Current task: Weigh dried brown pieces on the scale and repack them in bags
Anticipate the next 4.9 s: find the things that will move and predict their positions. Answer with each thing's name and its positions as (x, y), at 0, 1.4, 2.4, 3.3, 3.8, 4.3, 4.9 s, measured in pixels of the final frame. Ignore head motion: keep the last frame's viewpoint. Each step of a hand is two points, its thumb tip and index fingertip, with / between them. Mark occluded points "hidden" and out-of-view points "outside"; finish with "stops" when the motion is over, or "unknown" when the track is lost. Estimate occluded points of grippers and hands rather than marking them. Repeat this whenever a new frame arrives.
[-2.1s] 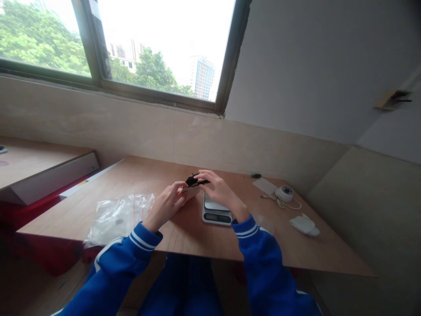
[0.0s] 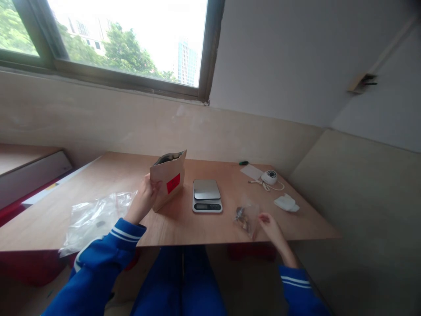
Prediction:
clear zip bag: (249, 219) (237, 214) (238, 202) (239, 200) (238, 203) (236, 206) (225, 202)
small bunch of dried brown pieces: (242, 219) (234, 214) (243, 201) hidden hidden hidden (249, 195)
left hand: (160, 182)/(158, 176) (158, 196)/(153, 188) stops
right hand: (259, 217)/(261, 217) (232, 222)/(230, 205) (238, 201)/(242, 198) (243, 194)/(244, 197) (245, 201)/(243, 203) (246, 201)/(244, 204) (250, 194)/(250, 192)

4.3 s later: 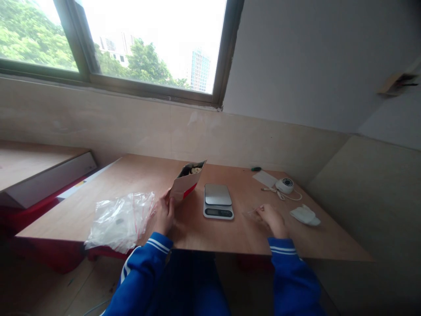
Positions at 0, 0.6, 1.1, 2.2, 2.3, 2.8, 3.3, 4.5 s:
kraft paper pouch with red label: (187, 183) (188, 183) (186, 186) (184, 186) (185, 185) (186, 185) (182, 193) (180, 184)
clear zip bag: (251, 215) (241, 210) stops
small bunch of dried brown pieces: hidden (263, 203) (199, 166) hidden hidden hidden hidden hidden
left hand: (172, 200)/(169, 191) (172, 200)/(169, 191) (171, 200)/(169, 191) (172, 201)/(170, 192) (171, 201)/(170, 192) (172, 201)/(170, 191) (168, 203)/(166, 191) (153, 215)/(161, 211)
right hand: (259, 209)/(257, 213) (263, 203)/(263, 201) (200, 170)/(198, 161) (194, 173)/(188, 173) (197, 173)/(190, 170) (198, 178)/(195, 174) (201, 197)/(190, 186) (239, 228)/(244, 218)

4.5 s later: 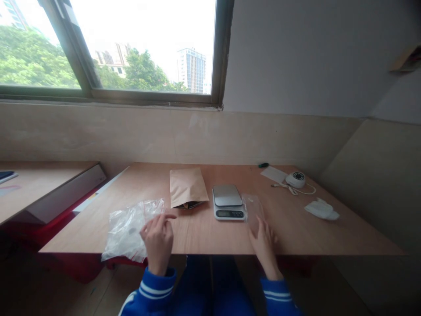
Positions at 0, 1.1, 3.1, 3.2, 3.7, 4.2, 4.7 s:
clear zip bag: (253, 212) (231, 226) hidden hidden hidden hidden hidden
stack of clear zip bags: (132, 230) (147, 216) (145, 221) stops
left hand: (164, 222)/(172, 218) (144, 222)/(142, 213) (206, 219)/(209, 222) (205, 219)/(208, 223) (201, 214)/(204, 216) stops
right hand: (252, 228)/(256, 218) (249, 228)/(246, 231) (253, 211)/(250, 213) (253, 211)/(249, 212) (243, 216)/(237, 212) (242, 218)/(234, 212) (241, 219)/(233, 212)

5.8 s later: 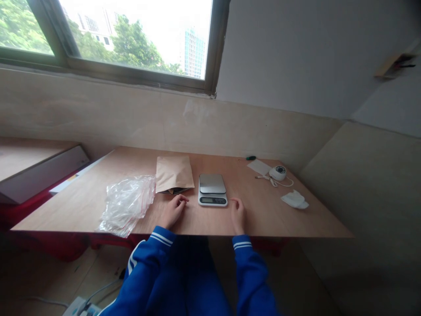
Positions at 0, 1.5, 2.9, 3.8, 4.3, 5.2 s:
left hand: (185, 201)/(188, 202) (184, 202)/(187, 202) (175, 195)/(169, 195) (176, 194)/(172, 194) (175, 192)/(171, 193) (177, 196)/(180, 201)
right hand: (235, 203)/(231, 200) (236, 200)/(231, 199) (234, 201)/(229, 201) (233, 201)/(228, 201) (233, 201)/(228, 201) (184, 211)/(183, 196)

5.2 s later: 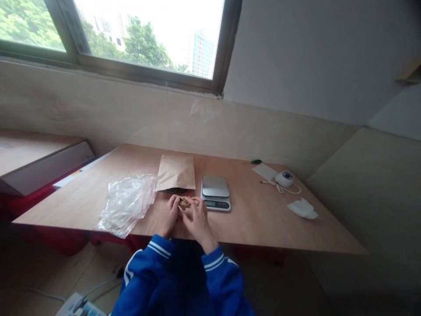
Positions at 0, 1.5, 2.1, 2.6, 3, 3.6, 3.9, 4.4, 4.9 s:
tan dried pieces: (185, 204) (214, 187) stops
dark brown dried piece: hidden hidden (179, 193) (200, 207) (229, 189) (224, 190) stops
left hand: (179, 197)/(181, 203) (182, 193)/(175, 192) (180, 193)/(179, 201) (198, 207)/(199, 208) (193, 201)/(197, 209) (173, 195)/(177, 192) (180, 196)/(177, 190) (185, 198)/(179, 188) (185, 199)/(182, 189)
right hand: (185, 213)/(185, 198) (242, 201)/(238, 199) (235, 203)/(232, 201) (202, 209)/(200, 205) (228, 188)/(228, 186) (242, 199)/(240, 195) (244, 203)/(241, 201) stops

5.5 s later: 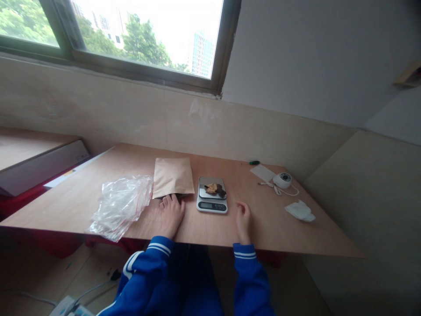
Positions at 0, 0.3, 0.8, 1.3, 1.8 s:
left hand: (180, 201)/(174, 197) (176, 199)/(177, 195) (178, 194)/(175, 196) (176, 197)/(177, 197) (176, 212)/(176, 210)

